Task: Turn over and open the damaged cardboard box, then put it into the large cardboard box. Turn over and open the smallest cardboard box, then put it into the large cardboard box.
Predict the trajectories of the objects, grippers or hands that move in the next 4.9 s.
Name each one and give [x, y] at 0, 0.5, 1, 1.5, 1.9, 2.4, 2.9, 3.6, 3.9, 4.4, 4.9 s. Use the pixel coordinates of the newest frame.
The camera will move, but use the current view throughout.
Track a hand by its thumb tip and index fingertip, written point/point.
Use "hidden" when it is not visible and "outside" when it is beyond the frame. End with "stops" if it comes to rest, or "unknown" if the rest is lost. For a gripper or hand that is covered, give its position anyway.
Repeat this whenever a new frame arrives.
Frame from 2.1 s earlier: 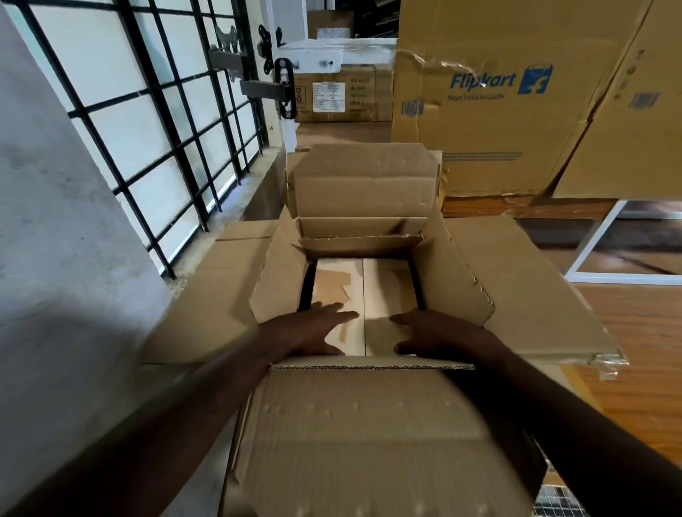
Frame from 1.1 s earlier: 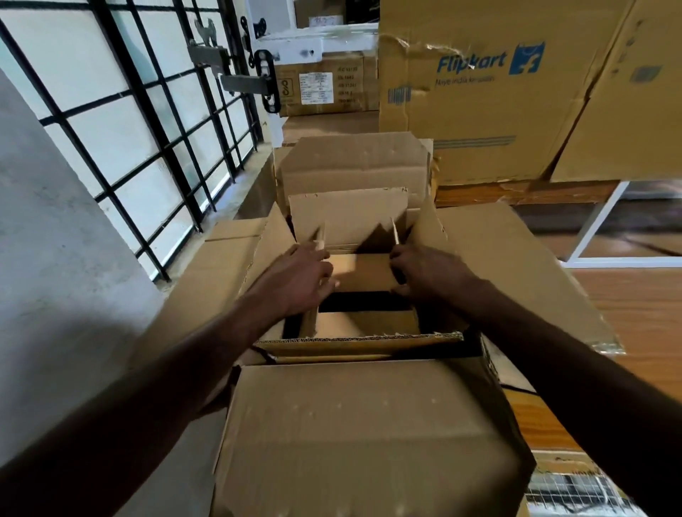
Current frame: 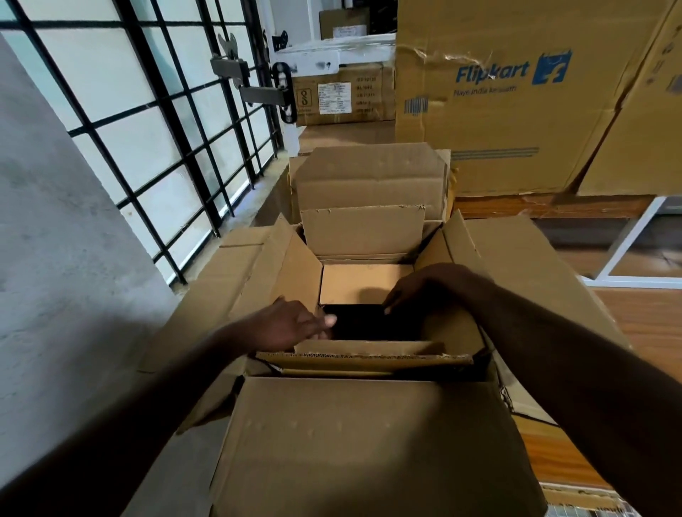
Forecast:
plain cardboard box with torn flaps: [370, 311] [374, 311] [374, 297] [376, 292] [376, 289] [371, 263] stops
left hand: [333, 318]/[315, 345] [337, 344]/[352, 339] [340, 311]/[361, 316] [341, 301]/[365, 300] [358, 287]/[371, 281] [361, 269]/[370, 258] [473, 273]/[473, 233] outside outside outside outside
right hand: [388, 314]/[390, 302] [388, 274]/[387, 258] [379, 255]/[387, 251] [374, 261]/[378, 260] [367, 259]/[371, 253] [389, 286]/[389, 245] [508, 304]/[502, 252] outside outside outside outside

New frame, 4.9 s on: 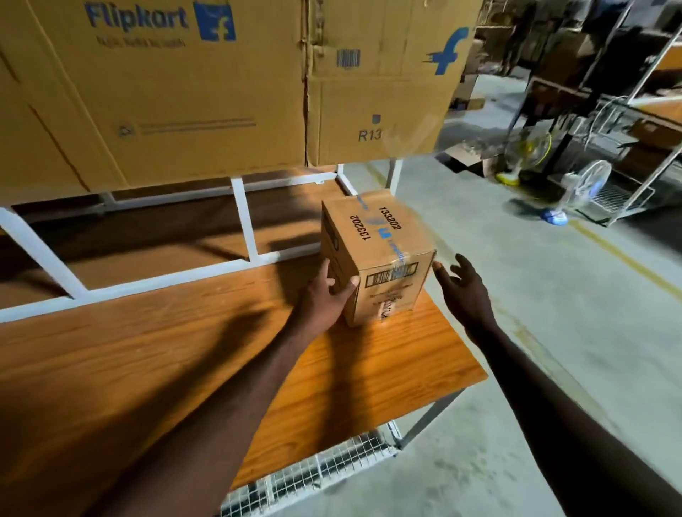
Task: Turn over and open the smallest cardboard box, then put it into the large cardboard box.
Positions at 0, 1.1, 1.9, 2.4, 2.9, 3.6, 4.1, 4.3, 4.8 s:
small Aveeno cardboard box: [376, 256] [159, 330] [113, 351] [89, 356] [49, 370] [82, 378] [72, 387] [51, 418] [78, 372]
left hand: [358, 277]/[326, 258] [80, 369]/[107, 371] [9, 467]/[26, 452] outside outside outside outside outside outside
right hand: [433, 261]/[457, 255] [158, 356]/[186, 330] [90, 451]/[124, 411] [65, 441]/[111, 397] [38, 427]/[60, 398] [57, 464]/[105, 390] [24, 449]/[83, 389] [4, 451]/[49, 400] [39, 375]/[85, 349]

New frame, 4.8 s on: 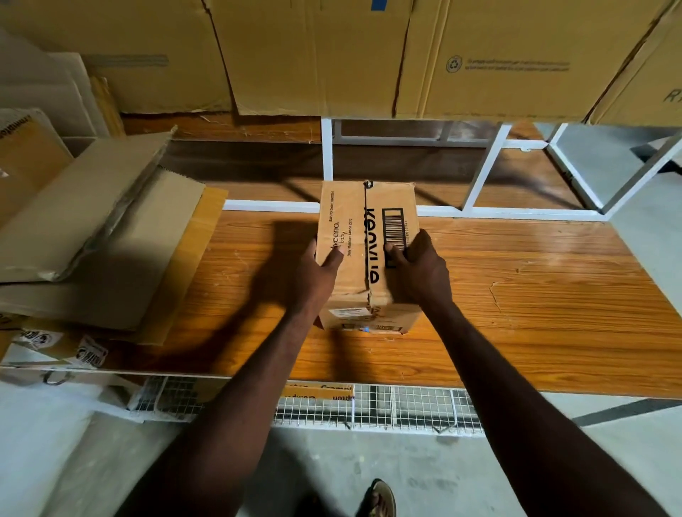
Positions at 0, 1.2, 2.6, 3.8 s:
small Aveeno cardboard box: [368, 256] [370, 227] hidden outside
left hand: [342, 247]/[334, 241] [329, 241]/[334, 248] unknown
right hand: [388, 244]/[405, 237] [405, 243]/[421, 220] unknown

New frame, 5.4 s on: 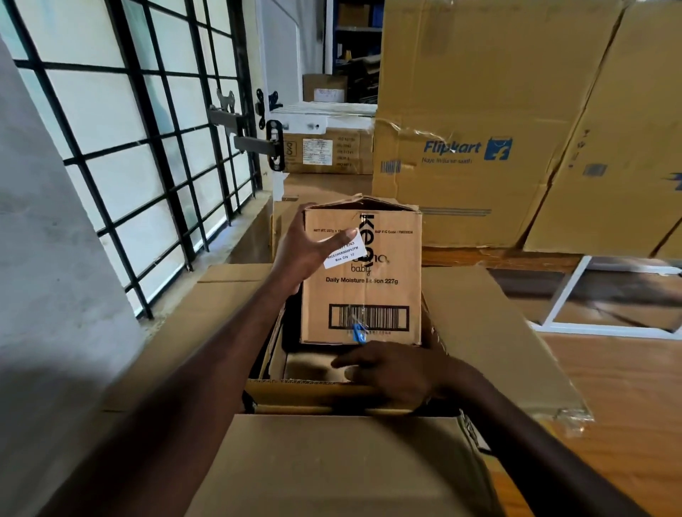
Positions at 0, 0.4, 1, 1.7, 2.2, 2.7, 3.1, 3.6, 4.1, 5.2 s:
plain cardboard box with torn flaps: [346, 360] [345, 362] [344, 364] [345, 336] stops
small Aveeno cardboard box: [361, 272] [361, 271] [360, 271] [340, 317] [339, 305] [336, 322] stops

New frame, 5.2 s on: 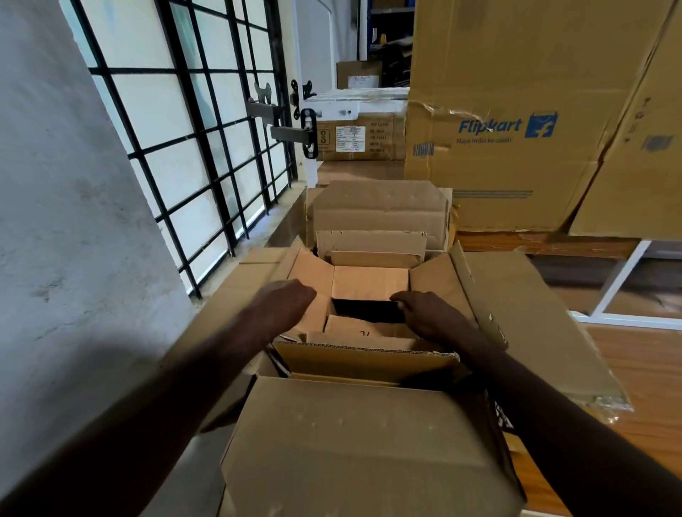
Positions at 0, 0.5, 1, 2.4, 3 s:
small Aveeno cardboard box: [369, 304] [369, 305] [371, 314] [375, 293] [380, 293]
left hand: [303, 307]/[301, 303] [341, 308]/[337, 309] [360, 347]/[334, 361] [361, 302]/[377, 305] [373, 308]/[382, 303]
right hand: [402, 302]/[393, 297] [389, 305]/[392, 313] [406, 308]/[394, 303] [367, 272]/[372, 264] [386, 274]/[390, 261]

